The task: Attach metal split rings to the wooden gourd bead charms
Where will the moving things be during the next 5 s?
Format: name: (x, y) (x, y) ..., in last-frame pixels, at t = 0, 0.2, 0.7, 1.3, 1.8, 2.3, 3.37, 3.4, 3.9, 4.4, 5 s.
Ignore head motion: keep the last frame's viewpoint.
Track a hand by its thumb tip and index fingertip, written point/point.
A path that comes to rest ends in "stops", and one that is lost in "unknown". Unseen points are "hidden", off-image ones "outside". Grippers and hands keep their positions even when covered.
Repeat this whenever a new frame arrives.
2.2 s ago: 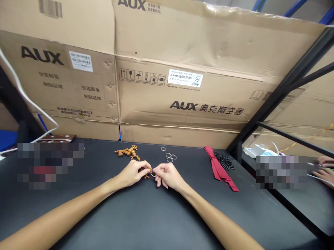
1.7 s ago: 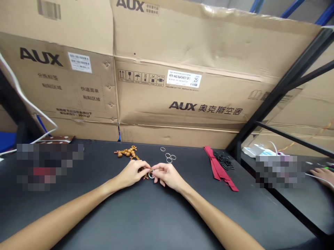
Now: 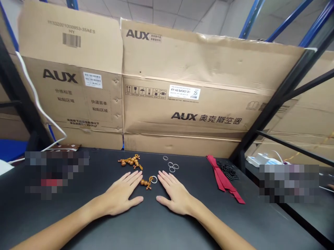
wooden gourd bead charm: (145, 183) (145, 183) (145, 183) (145, 183) (145, 183) (150, 162) stops
wooden gourd bead charm: (137, 164) (137, 164) (137, 164) (137, 164) (137, 164) (140, 166) (144, 179) (144, 179) (146, 179) (147, 177) (148, 176)
metal split ring: (172, 169) (172, 169) (172, 169) (172, 169) (172, 169) (172, 169) (166, 177) (165, 178) (161, 182) (161, 182) (160, 179)
left hand: (141, 198)/(144, 177) (141, 198)/(144, 177) (141, 198)/(144, 176) (141, 197)/(144, 176) (140, 192)/(142, 174) (141, 169)/(145, 165) (143, 177)/(144, 181) (143, 177)/(144, 182) (145, 176)/(144, 181) (145, 176)/(144, 182) (147, 175)/(146, 180)

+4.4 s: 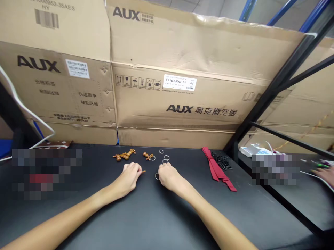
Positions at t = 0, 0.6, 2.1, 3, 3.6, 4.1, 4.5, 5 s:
metal split ring: (157, 176) (155, 172) (152, 170) (153, 170) (153, 173) (153, 173) (151, 178) (150, 172)
left hand: (140, 170)/(140, 176) (142, 170)/(141, 174) (146, 168)/(147, 170) (149, 170)/(149, 174) (149, 172)/(150, 175) (150, 170)/(149, 175) (149, 171)/(149, 176) (148, 169)/(146, 175)
right hand: (161, 176)/(158, 175) (157, 172)/(158, 175) (151, 166)/(154, 173) (153, 166)/(156, 172) (152, 168)/(155, 176) (152, 166)/(155, 176) (150, 171)/(154, 179) (151, 171)/(153, 177)

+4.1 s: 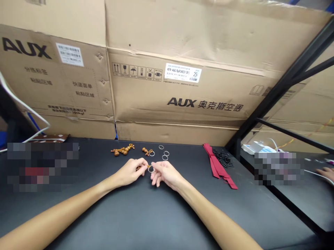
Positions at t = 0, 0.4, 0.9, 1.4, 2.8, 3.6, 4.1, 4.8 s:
right hand: (150, 162)/(153, 172) (147, 167)/(152, 175) (149, 167)/(151, 173) (151, 163)/(150, 171) (145, 171)/(146, 173) (145, 170)/(147, 174) (145, 170)/(148, 177) (148, 165)/(147, 168)

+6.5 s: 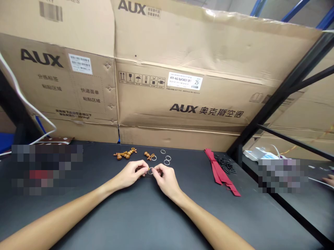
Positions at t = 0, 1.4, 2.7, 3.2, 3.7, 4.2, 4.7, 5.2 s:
wooden gourd bead charm: (143, 174) (142, 171) (139, 175) (140, 177) (140, 177) stops
right hand: (154, 169)/(153, 175) (148, 178)/(147, 179) (154, 171)/(153, 174) (155, 169)/(154, 174) (152, 169)/(152, 174) (151, 172)/(150, 177) (150, 173)/(149, 177) (148, 173)/(148, 178)

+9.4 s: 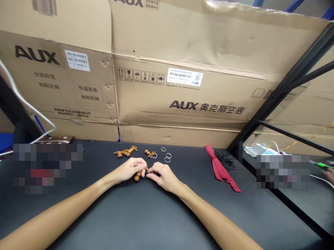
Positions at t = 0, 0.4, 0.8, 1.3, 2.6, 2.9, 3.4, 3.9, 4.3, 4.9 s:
wooden gourd bead charm: (138, 177) (138, 178) (138, 178) (139, 175) (148, 167) stops
metal split ring: (148, 171) (148, 172) (148, 171) (149, 170) (155, 161) stops
left hand: (149, 165)/(145, 172) (149, 166)/(145, 172) (149, 170)/(146, 174) (149, 167)/(147, 170) (146, 171)/(146, 161) (141, 183)/(142, 162) (138, 186)/(141, 164) (138, 186)/(141, 164) (138, 186)/(141, 164) (128, 152)/(129, 150)
right hand: (147, 176)/(147, 176) (147, 175)/(149, 179) (147, 174)/(150, 178) (150, 172)/(150, 176) (155, 165)/(154, 163) (158, 175)/(157, 166) unknown

